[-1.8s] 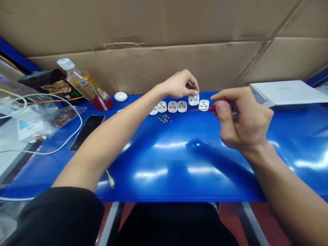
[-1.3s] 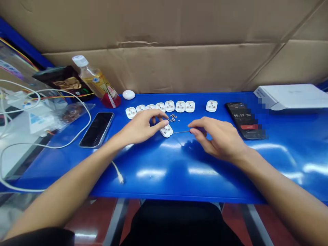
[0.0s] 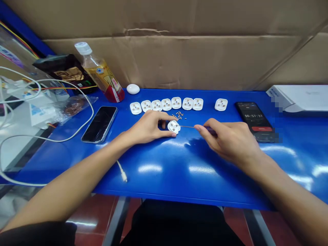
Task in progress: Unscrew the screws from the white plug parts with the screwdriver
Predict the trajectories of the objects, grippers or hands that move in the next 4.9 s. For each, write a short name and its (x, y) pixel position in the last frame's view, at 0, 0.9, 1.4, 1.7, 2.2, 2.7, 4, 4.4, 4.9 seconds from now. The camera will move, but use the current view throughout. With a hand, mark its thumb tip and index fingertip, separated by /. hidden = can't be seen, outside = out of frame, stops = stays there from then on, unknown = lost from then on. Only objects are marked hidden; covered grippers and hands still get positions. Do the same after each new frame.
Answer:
right hand: (197, 128)/(204, 131) (199, 132)/(197, 123) (200, 131)/(198, 124) (200, 138)/(194, 129) (200, 133)/(197, 129) (209, 134)/(203, 134) (201, 133)/(198, 126) (200, 134)/(198, 128) (201, 132)/(200, 127)

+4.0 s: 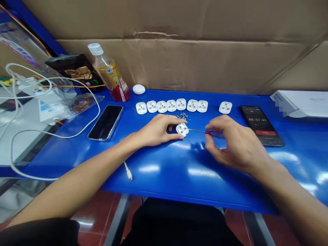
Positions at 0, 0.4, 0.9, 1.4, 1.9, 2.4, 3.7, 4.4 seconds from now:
red-handled screwdriver: (207, 132) (206, 132) (207, 130) (207, 130) (208, 129) (207, 129) (215, 115) (206, 133)
left hand: (185, 138)/(188, 123) (185, 139)/(188, 123) (185, 138)/(188, 123) (185, 138)/(188, 123) (185, 138)/(188, 123) (185, 138)/(188, 122) (186, 120)/(190, 117) (186, 137)/(188, 123)
right hand: (207, 134)/(205, 127) (207, 135)/(204, 129) (207, 133)/(206, 128) (209, 134)/(205, 127) (206, 133)/(206, 127) (208, 132)/(207, 129) (218, 120)/(212, 115) (207, 136)/(204, 134)

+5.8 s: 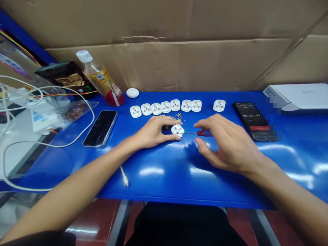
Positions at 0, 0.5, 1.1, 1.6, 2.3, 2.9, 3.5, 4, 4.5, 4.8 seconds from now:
red-handled screwdriver: (198, 133) (198, 135) (198, 135) (198, 135) (198, 134) (202, 118) (202, 117) (199, 129) (201, 131) (202, 130)
left hand: (183, 140)/(185, 125) (183, 140)/(184, 125) (183, 140)/(184, 125) (182, 140)/(184, 125) (183, 140)/(184, 125) (182, 131)/(183, 117) (179, 120)/(185, 116) (182, 138)/(182, 126) (184, 140)/(188, 132) (184, 139)/(187, 131)
right hand: (199, 138)/(194, 132) (199, 137)/(196, 134) (198, 137)/(196, 131) (201, 138)/(194, 133) (198, 137)/(195, 131) (205, 123)/(199, 116) (207, 123)/(200, 116) (204, 129)/(197, 127) (198, 128)/(205, 132) (199, 134)/(198, 129)

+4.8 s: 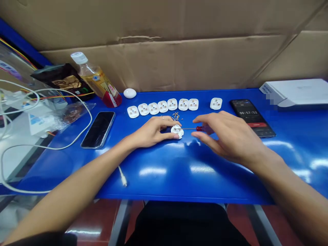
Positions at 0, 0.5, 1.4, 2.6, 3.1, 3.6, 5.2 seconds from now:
red-handled screwdriver: (198, 128) (196, 129) (198, 130) (197, 130) (202, 116) (198, 117) (245, 89)
white plug part: (177, 132) (177, 133) (178, 132) (177, 133) (177, 134) (204, 104) (204, 104)
left hand: (181, 138)/(184, 129) (181, 140)/(185, 129) (181, 140)/(185, 129) (181, 140)/(184, 129) (180, 141)/(181, 123) (179, 124)/(184, 120) (220, 101)/(219, 101)
right hand: (195, 133)/(194, 127) (201, 132)/(195, 126) (199, 129)/(196, 123) (199, 131)/(196, 127) (207, 121)/(202, 118) (200, 122)/(195, 118) (253, 96)/(246, 87)

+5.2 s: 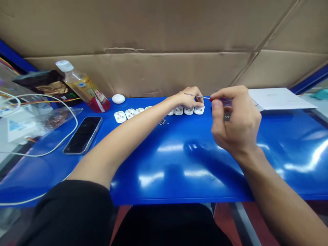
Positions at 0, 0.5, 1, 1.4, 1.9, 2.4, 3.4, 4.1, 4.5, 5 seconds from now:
red-handled screwdriver: (211, 98) (190, 127) (176, 132) (176, 132) (175, 133) (176, 134) (176, 132) (176, 131) (176, 132) (176, 134)
white plug part: (199, 109) (160, 132) (152, 135) (152, 135) (153, 136) (155, 136) stops
left hand: (202, 107)/(202, 107) (164, 128)/(161, 129) (158, 145)/(164, 126) (159, 144)/(163, 130) stops
right hand: (217, 104)/(211, 97) (190, 128)/(184, 125) (178, 134)/(175, 132) (178, 135)/(175, 133) (177, 135)/(174, 133) (173, 136)/(182, 138) (176, 135)/(174, 124) (176, 136)/(174, 126) (176, 136)/(175, 128) (180, 136)/(174, 133)

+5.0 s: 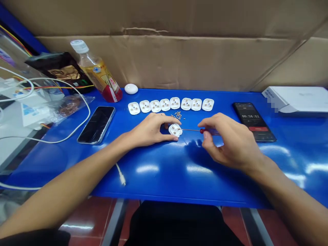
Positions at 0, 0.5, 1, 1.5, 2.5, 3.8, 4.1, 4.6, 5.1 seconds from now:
red-handled screwdriver: (201, 131) (200, 132) (197, 134) (198, 134) (199, 121) (205, 129) stops
left hand: (179, 140)/(181, 125) (180, 140)/(182, 125) (180, 140)/(182, 125) (180, 141)/(183, 126) (179, 118)/(189, 118) (182, 140)/(185, 127) stops
right hand: (206, 133)/(199, 129) (205, 134)/(195, 129) (198, 137)/(195, 138) (203, 139)/(199, 141) (202, 126)/(195, 126) (202, 124)/(207, 130) (202, 135)/(202, 136) (206, 127)/(208, 117) (209, 129)/(206, 122)

